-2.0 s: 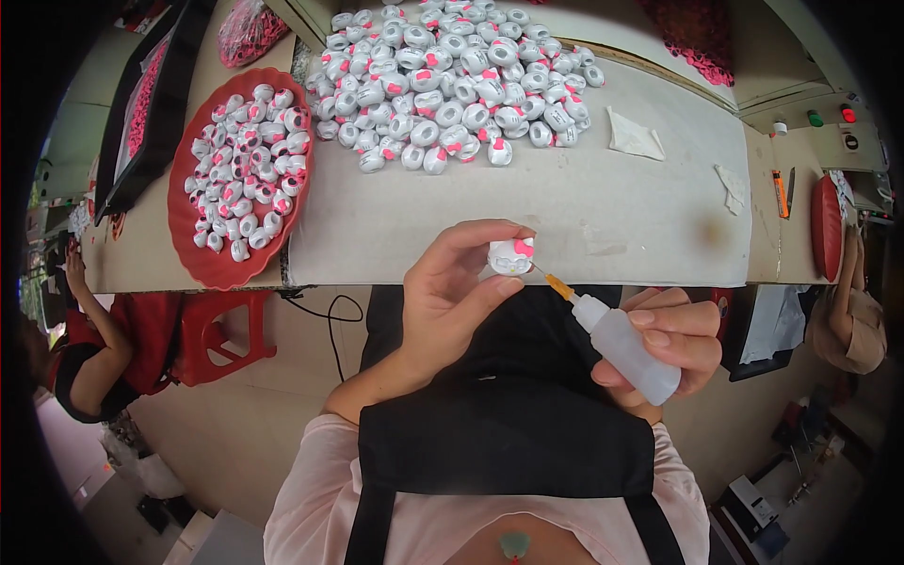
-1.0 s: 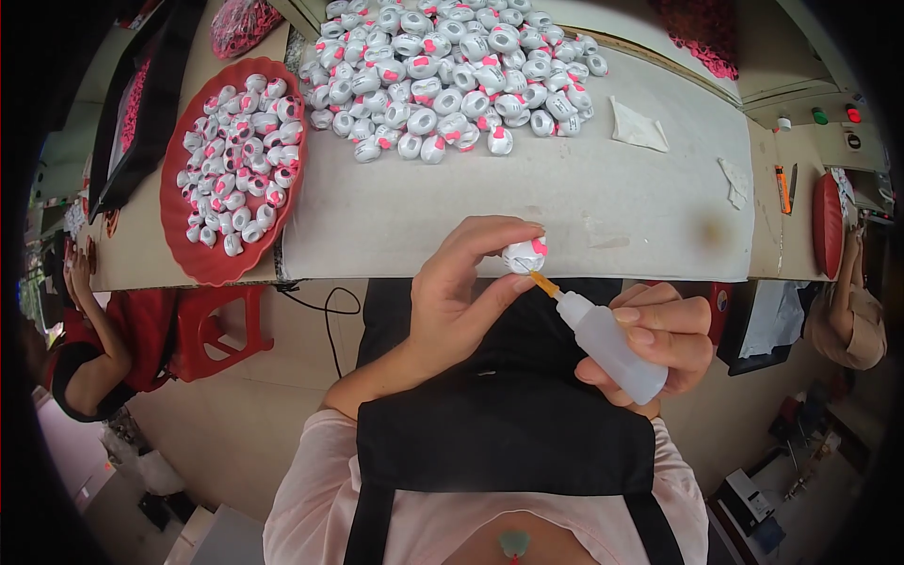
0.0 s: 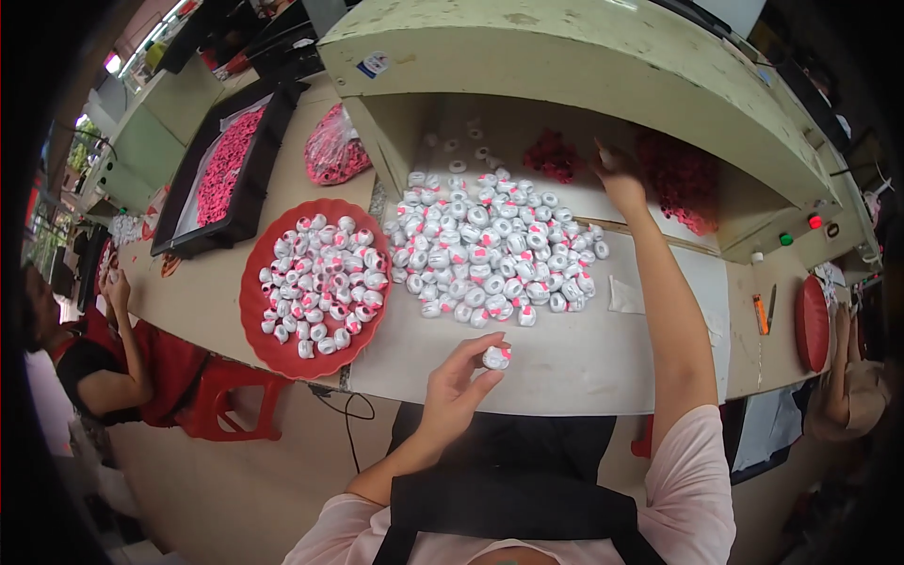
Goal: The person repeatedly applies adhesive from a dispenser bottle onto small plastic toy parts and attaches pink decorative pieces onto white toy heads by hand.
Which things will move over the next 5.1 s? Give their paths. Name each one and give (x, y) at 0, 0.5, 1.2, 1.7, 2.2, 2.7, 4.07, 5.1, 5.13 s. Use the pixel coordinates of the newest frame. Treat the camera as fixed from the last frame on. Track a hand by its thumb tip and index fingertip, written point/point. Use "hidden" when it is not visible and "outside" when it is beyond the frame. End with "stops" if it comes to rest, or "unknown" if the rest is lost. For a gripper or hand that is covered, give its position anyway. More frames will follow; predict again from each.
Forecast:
translucent glue bottle with orange nozzle: (607, 158) (632, 205) (604, 386) (602, 388) (583, 401) (585, 404) (581, 413) (599, 390) (601, 389)
white toy head with pink bow: (496, 357) (494, 358) (517, 369) (514, 368) (536, 390) (538, 396) (542, 410) hidden hidden
small pink and black piece: hidden hidden (571, 375) (556, 383) (535, 400) (538, 404) (544, 418) hidden hidden
left hand: (500, 374)/(498, 335) (499, 375)/(496, 337) (520, 388)/(518, 349) (519, 385)/(517, 348) (526, 397)/(541, 375) (538, 409)/(542, 385) (533, 420)/(542, 397) (504, 316)/(505, 296) (504, 314)/(506, 296)
right hand: (594, 166)/(599, 151) (606, 215)/(607, 205) (566, 388)/(569, 367) (557, 395)/(570, 387) (546, 403)/(551, 398) (549, 405)/(559, 395) (545, 420)/(546, 393) (592, 404)/(599, 368) (593, 402)/(598, 369)

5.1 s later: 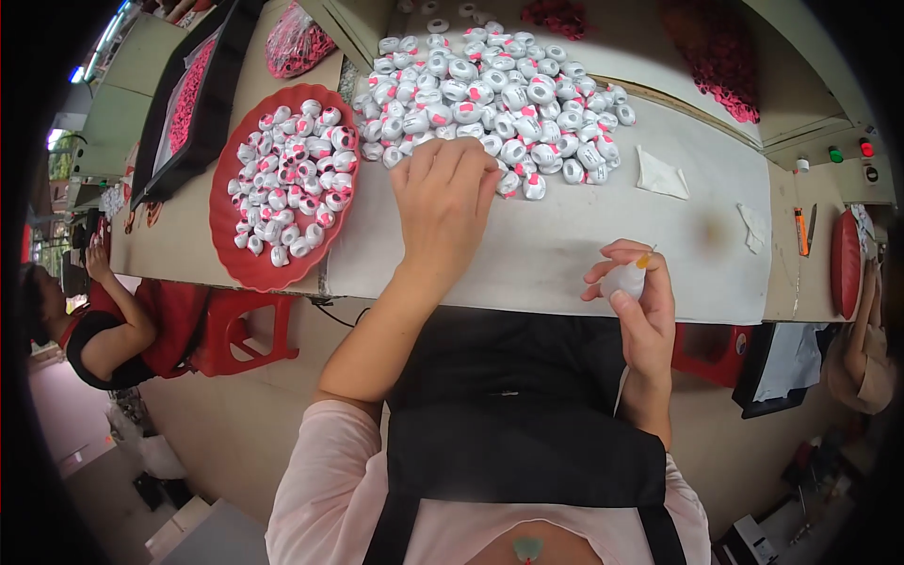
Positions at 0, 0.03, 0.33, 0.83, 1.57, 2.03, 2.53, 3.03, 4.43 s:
translucent glue bottle with orange nozzle: (624, 280) (627, 278) (622, 281) (650, 292) (664, 359) (636, 373) (629, 377) (630, 379) (645, 62)
white toy head with pink bow: hidden hidden hidden (536, 254) (544, 283) (547, 288) (542, 284) (550, 293) (482, 240)
left hand: (498, 184)/(495, 158) (499, 183)/(496, 158) (499, 185)/(505, 162) (546, 271)/(557, 230) (544, 313)/(546, 267) (546, 318)/(548, 264) (543, 313)/(542, 260) (550, 322)/(554, 271) (488, 264)/(476, 215)
right hand: (616, 298)/(624, 251) (616, 296)/(622, 252) (616, 293)/(614, 258) (642, 312)/(649, 254) (640, 391)/(694, 345) (583, 401)/(660, 370) (591, 405)/(658, 373) (590, 406)/(658, 374) (642, 73)/(639, 56)

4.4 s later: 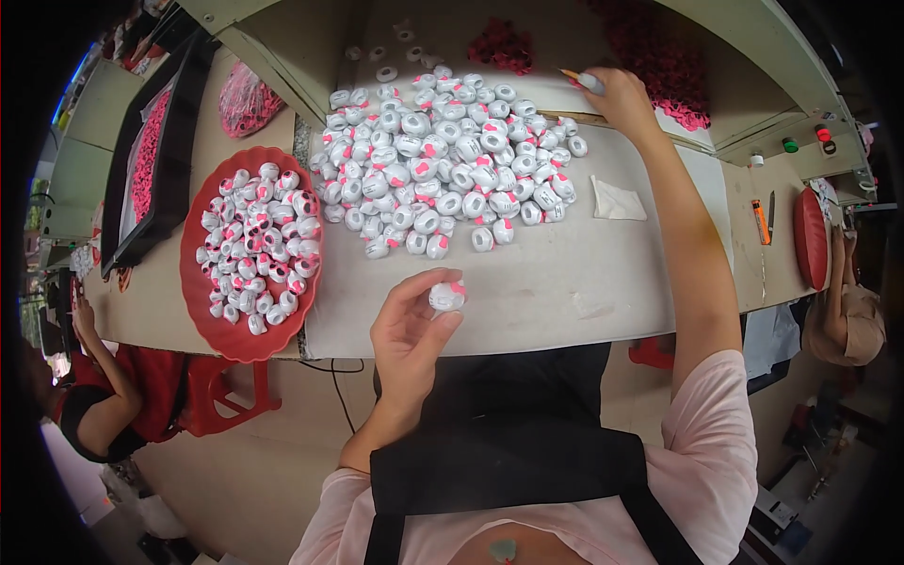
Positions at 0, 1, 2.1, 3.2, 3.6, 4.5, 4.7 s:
translucent glue bottle with orange nozzle: (590, 83) (570, 316) (550, 318) (565, 327) (541, 343) (607, 313) (593, 308)
white toy head with pink bow: (448, 295) (502, 316) (501, 328) (519, 334) (494, 355) hidden hidden
white toy head with pink bow: (438, 246) (438, 246) (438, 246) (438, 246) (438, 246) (444, 251) (455, 267)
small pink and black piece: hidden (508, 328) (505, 338) (525, 343) (502, 363) hidden hidden
left hand: (456, 318)/(439, 273) (498, 327)/(505, 299) (494, 346)/(501, 314) (512, 358)/(518, 326) (489, 373)/(496, 353) (449, 258)/(437, 239) (463, 274)/(455, 259)
right hand: (588, 95)/(585, 78) (527, 326)/(529, 319) (508, 341)/(505, 309) (529, 346)/(529, 316) (508, 371)/(511, 339) (593, 323)/(601, 271) (585, 324)/(587, 276)

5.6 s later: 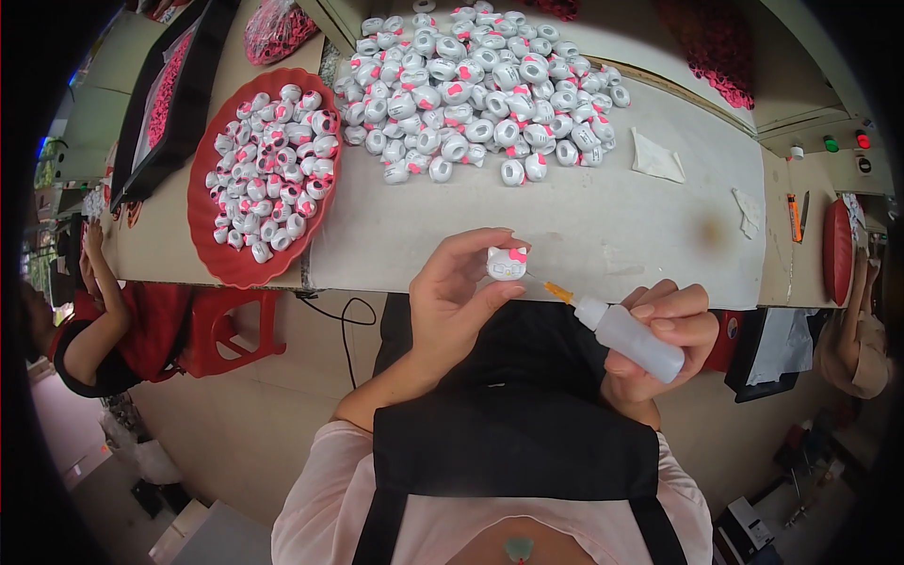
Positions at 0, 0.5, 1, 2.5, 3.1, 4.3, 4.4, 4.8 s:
translucent glue bottle with orange nozzle: (631, 339) (605, 343) (606, 349) (620, 18) (660, 92) (581, 297) stops
white toy head with pink bow: (507, 263) (509, 262) (511, 262) (406, 219) (460, 234) (533, 289) stops
small pink and black piece: hidden hidden hidden hidden (601, 78) (537, 300) stops
right hand: (588, 371)/(657, 331) (559, 369)/(627, 339) (569, 374)/(630, 343) (592, 22)/(611, 13) (615, 86)/(615, 84) (530, 314)/(539, 274) (534, 315)/(540, 277) (538, 309)/(541, 272)

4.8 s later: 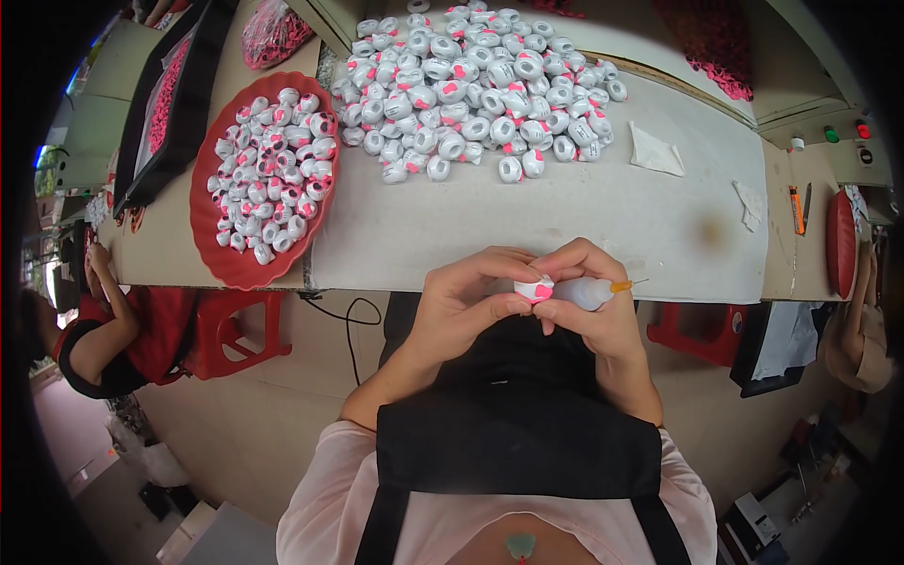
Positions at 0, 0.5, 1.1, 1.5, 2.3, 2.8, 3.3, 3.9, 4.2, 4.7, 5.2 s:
translucent glue bottle with orange nozzle: (583, 294) (591, 324) (581, 266) (631, 258) (630, 352) (623, 355) (614, 356) (672, 256) (611, 14) (653, 71) (668, 225)
white toy head with pink bow: (534, 288) (536, 328) hidden hidden hidden hidden hidden hidden hidden hidden hidden
white toy head with pink bow: (394, 172) (394, 172) (420, 199) (442, 221) (526, 273) (519, 266) (527, 276) (479, 240) (456, 223) (466, 237) (504, 247)
small pink and black piece: (537, 299) (542, 339) hidden hidden hidden hidden hidden hidden hidden hidden hidden
left hand: (523, 304)/(534, 276) (528, 355)/(534, 320) (400, 195)/(400, 171) (443, 236)/(435, 203) (525, 301)/(522, 248) (521, 296)/(515, 244) (530, 303)/(532, 257) (491, 274)/(482, 214) (464, 252)/(449, 194) (480, 260)/(472, 207) (510, 270)/(502, 219)
right hand: (536, 306)/(539, 269) (543, 346)/(545, 306) (544, 279)/(549, 212) (631, 275)/(633, 220) (580, 377)/(654, 343) (585, 378)/(648, 341) (573, 381)/(636, 344) (644, 263)/(686, 241) (593, 28)/(603, 12) (649, 73)/(644, 55) (622, 211)/(626, 201)

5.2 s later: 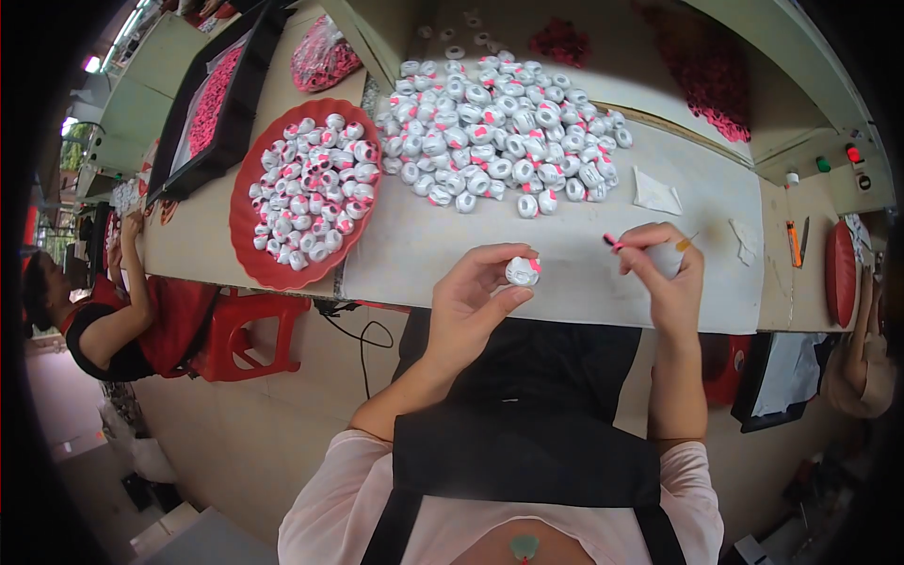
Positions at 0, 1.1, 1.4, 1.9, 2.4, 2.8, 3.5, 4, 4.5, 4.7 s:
translucent glue bottle with orange nozzle: (664, 258) (587, 312) (592, 309) (591, 307) (588, 305) (600, 326) (624, 295) (644, 305) (665, 311) (625, 348)
white toy head with pink bow: (523, 271) (546, 304) (549, 315) (550, 306) (547, 302) (560, 331) hidden hidden hidden hidden
white toy head with pink bow: (527, 206) (527, 206) (527, 206) (527, 206) (527, 206) (527, 206) (527, 206) (525, 235) (523, 273) (524, 279)
small pink and black piece: (612, 242) (547, 316) (551, 326) (551, 315) (547, 313) (563, 341) hidden hidden hidden hidden
left hand: (525, 293)/(522, 249) (535, 323)/(542, 292) (536, 331)/(545, 308) (540, 321)/(551, 295) (536, 316)/(545, 288) (550, 348)/(555, 320) (355, 235)/(334, 211) (532, 249)/(533, 225) (526, 301)/(525, 258) (525, 306)/(521, 259)
right hand: (624, 247)/(628, 239) (546, 326)/(556, 294) (548, 333)/(552, 300) (553, 321)/(555, 290) (551, 315)/(551, 287) (560, 347)/(567, 315) (591, 301)/(590, 268) (637, 316)/(645, 278) (645, 329)/(680, 296) (588, 371)/(647, 335)

